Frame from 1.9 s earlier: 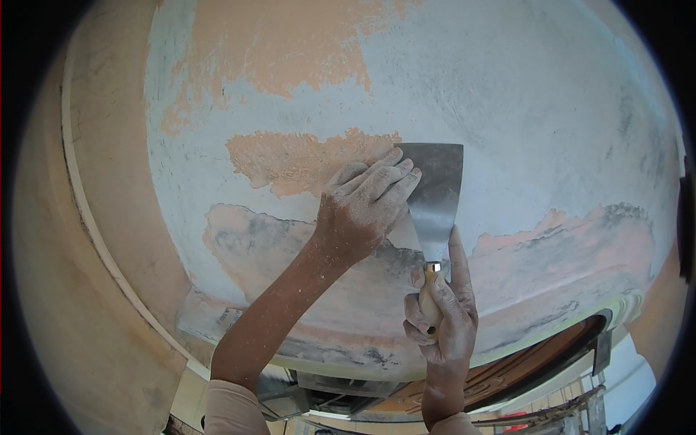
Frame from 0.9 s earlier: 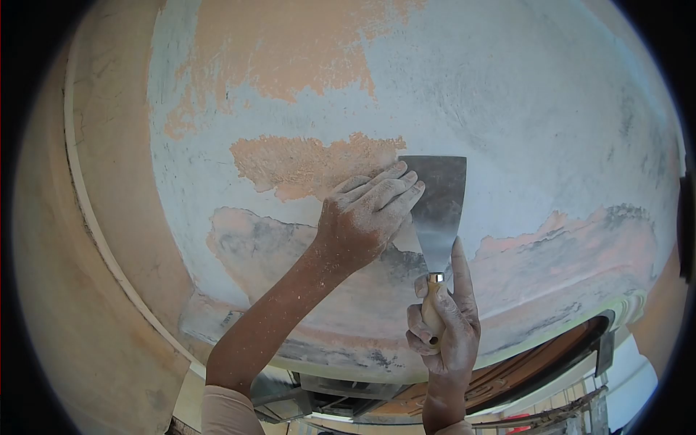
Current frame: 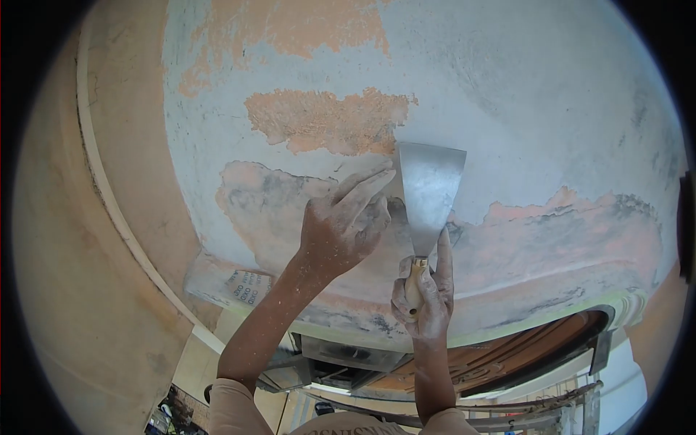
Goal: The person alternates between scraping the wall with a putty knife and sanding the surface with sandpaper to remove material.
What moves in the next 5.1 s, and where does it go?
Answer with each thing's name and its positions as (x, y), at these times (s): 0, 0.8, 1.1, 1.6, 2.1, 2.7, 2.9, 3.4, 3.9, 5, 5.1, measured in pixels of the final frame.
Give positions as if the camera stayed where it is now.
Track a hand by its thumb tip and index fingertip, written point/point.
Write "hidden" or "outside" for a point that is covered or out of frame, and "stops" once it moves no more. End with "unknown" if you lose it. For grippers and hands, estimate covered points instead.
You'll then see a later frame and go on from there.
metal putty knife with cream handle: (427, 212) (379, 267) (389, 258) (401, 245) (376, 240) (391, 274) (389, 282) (324, 323) (262, 364) (298, 381) (300, 389)
piece of sandpaper with printed backing: (248, 287) (248, 287) (248, 287) (248, 287) (248, 287) (248, 287) (248, 287) (248, 287) (251, 295) (293, 350) (333, 347)
left hand: (382, 207)/(385, 175) (336, 251)/(345, 241) (360, 224)/(357, 217) (353, 228)/(320, 172) (397, 245)/(363, 154) (405, 303)/(399, 240) (392, 314)/(397, 249) (286, 337)/(277, 309) (250, 349)/(259, 340) (307, 385)/(312, 380) (305, 382)/(312, 382)
right hand: (423, 272)/(439, 229) (375, 322)/(387, 299) (381, 312)/(404, 279) (389, 306)/(400, 271) (373, 317)/(383, 285) (379, 325)/(385, 292) (381, 327)/(389, 293) (343, 361)/(337, 341) (267, 313)/(264, 292) (314, 370)/(296, 358) (337, 378)/(320, 360)

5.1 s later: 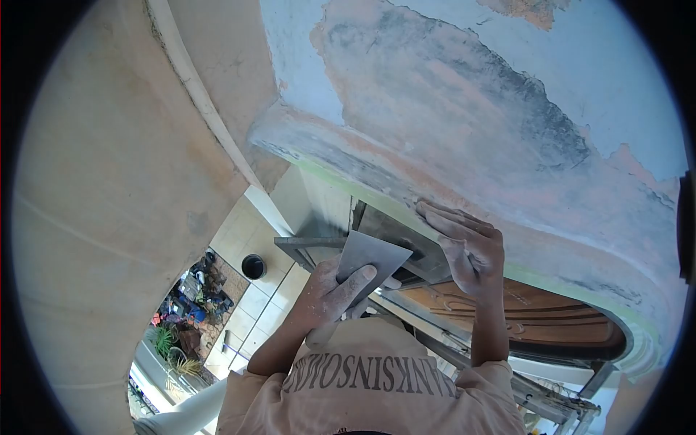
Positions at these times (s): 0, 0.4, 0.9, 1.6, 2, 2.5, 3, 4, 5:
metal putty knife with cream handle: (363, 274) (365, 317) (376, 316) (376, 316) (375, 309) (373, 300) (372, 290) (371, 301) (386, 327)
piece of sandpaper with printed backing: (440, 223) (386, 267) (395, 266) (406, 265) (392, 284) (404, 271) (415, 284) (434, 293) (428, 275)
left hand: (374, 266)/(379, 268) (379, 285)/(384, 285) (387, 294)/(390, 289) (381, 315)/(389, 299) (388, 298)/(392, 286) (389, 294)/(393, 297) (396, 316)/(402, 294) (395, 308)/(397, 300) (387, 329)/(395, 304)
right hand: (421, 270)/(414, 238) (407, 285)/(386, 270) (417, 281)/(398, 278) (410, 327)/(387, 311) (401, 320)/(381, 311) (414, 303)/(392, 286) (419, 338)/(399, 322) (431, 326)/(414, 316) (417, 315)/(401, 297)

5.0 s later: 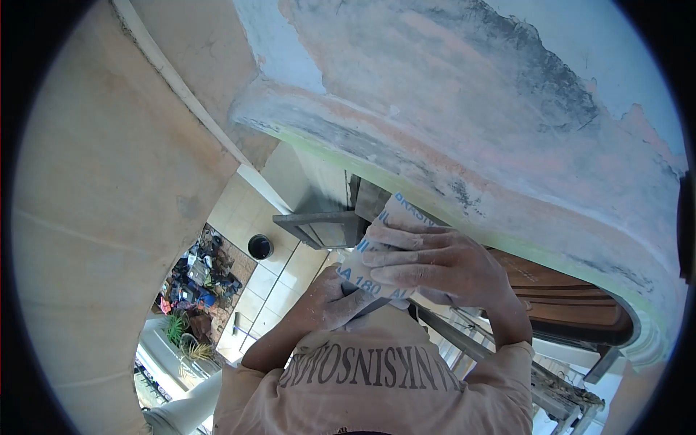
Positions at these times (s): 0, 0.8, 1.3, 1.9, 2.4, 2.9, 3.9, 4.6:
metal putty knife with cream handle: (368, 308) (363, 297) (363, 307) (319, 202) (321, 192) (294, 169) (369, 248) (378, 259)
piece of sandpaper with printed backing: (389, 250) (389, 240) (386, 251) (477, 150) (462, 167) (459, 171) (459, 223) (417, 188)
left hand: (369, 310)/(379, 282) (378, 293)/(380, 283) (374, 286)/(383, 276) (314, 152)/(332, 160) (313, 134)/(328, 145) (311, 158)/(324, 140) (393, 232)/(400, 221) (394, 241)/(396, 229)
right hand: (396, 296)/(375, 275) (392, 295)/(372, 279) (391, 299)/(373, 284) (507, 159)/(498, 136) (497, 158)/(483, 136) (479, 171)/(476, 141) (445, 253)/(443, 205) (415, 243)/(396, 210)

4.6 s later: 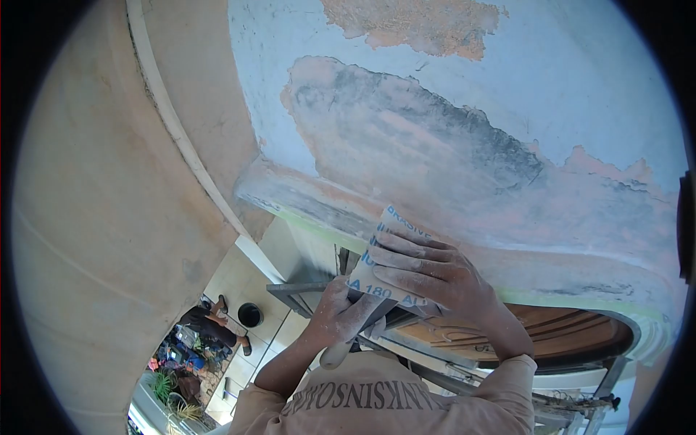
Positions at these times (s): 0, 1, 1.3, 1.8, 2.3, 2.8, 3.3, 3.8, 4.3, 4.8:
metal putty knife with cream handle: (370, 313) (356, 350) (353, 352) (381, 300) (372, 316) (352, 341) (350, 340) (355, 333) (369, 299) (373, 309)
piece of sandpaper with printed backing: (394, 259) (404, 274) (400, 280) (455, 212) (398, 261) (388, 266) (384, 271) (391, 266) (403, 247) (394, 247)
left hand: (381, 298)/(381, 290) (401, 293)/(403, 283) (398, 306)/(395, 276) (399, 283)/(406, 284) (386, 304)/(385, 287) (382, 296)/(379, 280) (384, 287)/(380, 277) (384, 285)/(381, 270) (385, 283)/(383, 280) (388, 289)/(385, 280)
right hand: (395, 296)/(380, 275) (407, 299)/(391, 279) (404, 300)/(390, 284) (455, 231)/(442, 205) (397, 306)/(378, 287) (391, 299)/(376, 281) (394, 291)/(377, 269) (397, 301)/(382, 282) (400, 296)/(387, 277) (399, 288)/(383, 266)

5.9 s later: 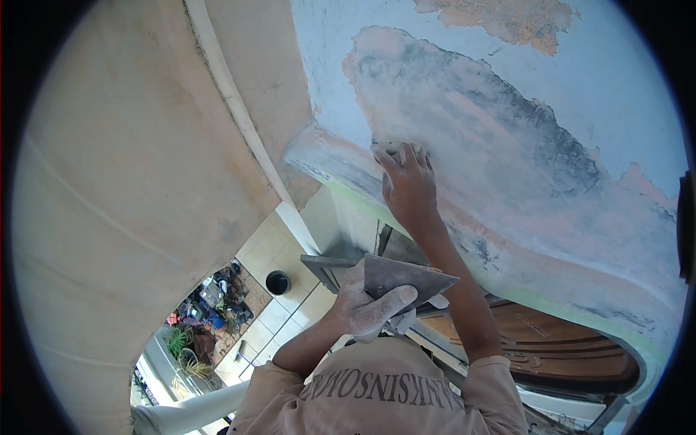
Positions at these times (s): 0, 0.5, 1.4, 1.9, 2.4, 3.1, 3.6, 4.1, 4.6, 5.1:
metal putty knife with cream handle: (397, 289) (390, 312) (364, 287) (371, 291) (378, 320) (375, 307) (381, 308) (413, 288) (410, 278) (386, 246)
piece of sandpaper with printed backing: (394, 152) (387, 155) (389, 161) (384, 171) (383, 164) stops
left hand: (411, 294)/(426, 270) (414, 299)/(429, 278) (387, 295)/(404, 270) (390, 296)/(405, 276) (410, 319)/(427, 290) (416, 312)/(432, 283) (419, 313)/(435, 283) (415, 295)/(426, 251) (405, 286)/(407, 246) (404, 231)/(415, 235)
right hand: (389, 173)/(382, 151) (368, 174)/(366, 156) (360, 174)/(363, 162) (399, 169)/(393, 150) (401, 322)/(404, 299) (377, 325)/(385, 300) (380, 326)/(393, 297) (420, 311)/(430, 294) (421, 296)/(429, 272) (461, 241)/(463, 238)

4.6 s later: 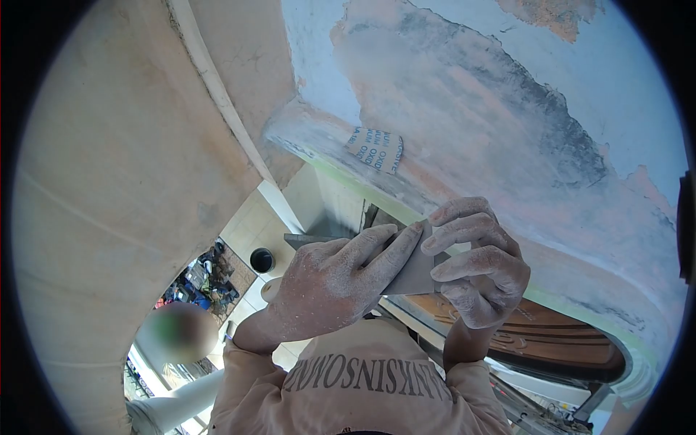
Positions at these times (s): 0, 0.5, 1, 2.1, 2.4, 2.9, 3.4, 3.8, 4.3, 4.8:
metal putty knife with cream handle: (408, 277) (378, 236) (469, 187) (572, 137) (569, 134) (578, 135) (582, 127) (584, 132) stops
left hand: (400, 282)/(403, 238) (399, 220)/(410, 223) (475, 129)/(488, 135) (542, 133)/(576, 117) (544, 132)/(576, 108) (559, 136)/(583, 103) (564, 117)/(587, 95) (564, 123)/(588, 102) (566, 115)/(587, 99) (564, 112)/(591, 99)
right hand: (422, 301)/(432, 276) (464, 235)/(465, 231) (452, 267)/(451, 217) (553, 194)/(566, 159) (558, 187)/(571, 155) (573, 183)/(580, 153) (574, 177)/(583, 149) (577, 180)/(585, 154) stops

